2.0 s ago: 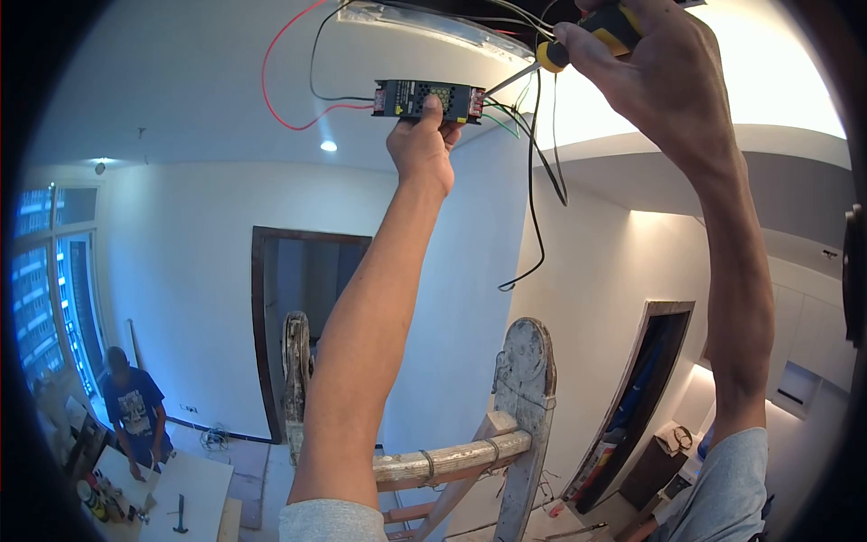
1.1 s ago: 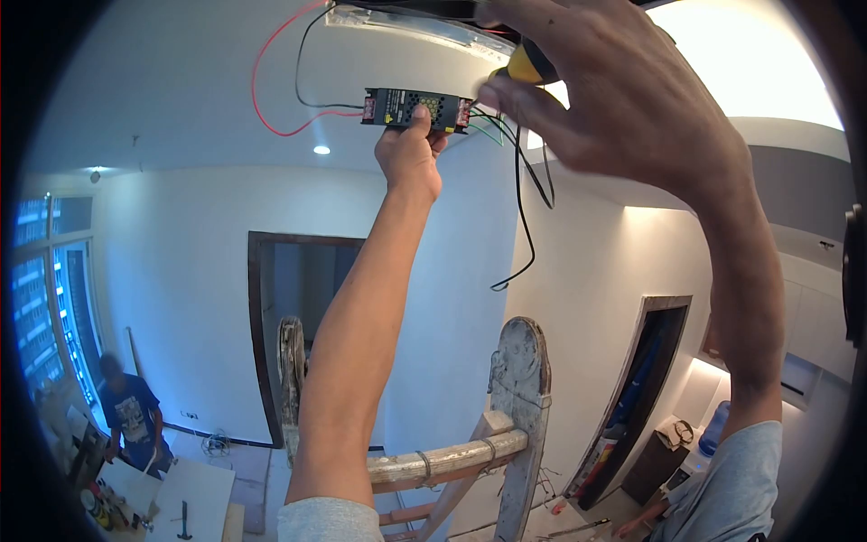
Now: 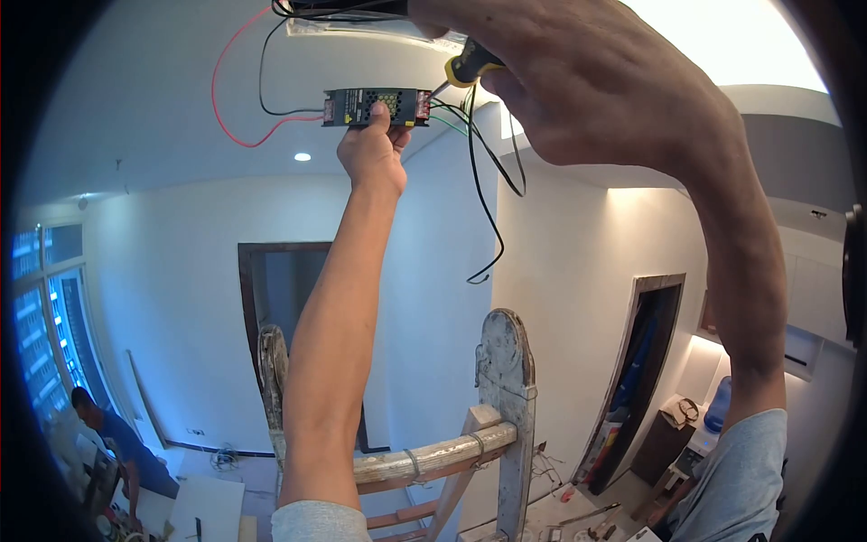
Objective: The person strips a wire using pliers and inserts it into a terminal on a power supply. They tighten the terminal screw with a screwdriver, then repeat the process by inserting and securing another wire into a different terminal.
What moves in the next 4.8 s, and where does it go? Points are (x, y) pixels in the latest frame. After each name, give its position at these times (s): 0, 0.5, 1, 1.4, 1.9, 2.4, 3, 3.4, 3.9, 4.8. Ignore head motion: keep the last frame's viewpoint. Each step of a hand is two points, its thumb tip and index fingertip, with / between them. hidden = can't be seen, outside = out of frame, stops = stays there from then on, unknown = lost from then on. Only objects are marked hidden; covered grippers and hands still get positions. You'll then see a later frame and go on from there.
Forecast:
yellow and black screwdriver: (467, 65) (465, 57) (482, 54) hidden hidden hidden hidden hidden hidden (517, 54)
left hand: (383, 98)/(384, 102) (381, 99)/(382, 102) (379, 103)/(378, 107) (382, 96)/(384, 99) (375, 90)/(384, 93) (389, 95)/(391, 90) (387, 88)/(392, 89) (393, 89)/(395, 92) (384, 98)/(387, 96) (367, 88)/(374, 87)
right hand: (488, 56)/(510, 59) (473, 39)/(483, 24) (513, 50)/(549, 51) (499, 72)/(516, 39) (580, 90)/(583, 66) (561, 67)/(571, 72) (548, 91)/(553, 90) (570, 92)/(575, 97) (583, 103)/(590, 108) (546, 54)/(564, 66)

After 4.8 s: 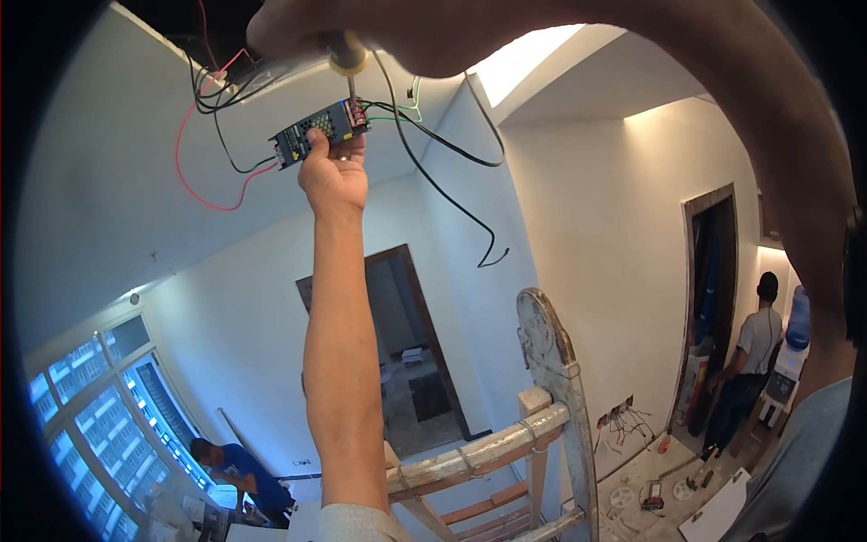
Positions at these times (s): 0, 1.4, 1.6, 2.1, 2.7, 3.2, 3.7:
black power supply with attached wires: (321, 131) (331, 126) (332, 125) (335, 124) (340, 139) (350, 132) (331, 123)
yellow and black screwdriver: (347, 57) (389, 53) (391, 54) (362, 73) hidden hidden hidden
left hand: (311, 125)/(320, 119) (324, 116)/(332, 113) (326, 115)/(333, 112) (329, 116)/(337, 112) (340, 131)/(341, 122) (354, 122)/(354, 118) (324, 117)/(334, 106)
right hand: (376, 35)/(411, 31) (451, 26)/(473, 21) (452, 25)/(477, 20) (365, 48)/(381, 41) (386, 75)/(399, 68) (375, 86)/(387, 80) (435, 100)/(443, 95)

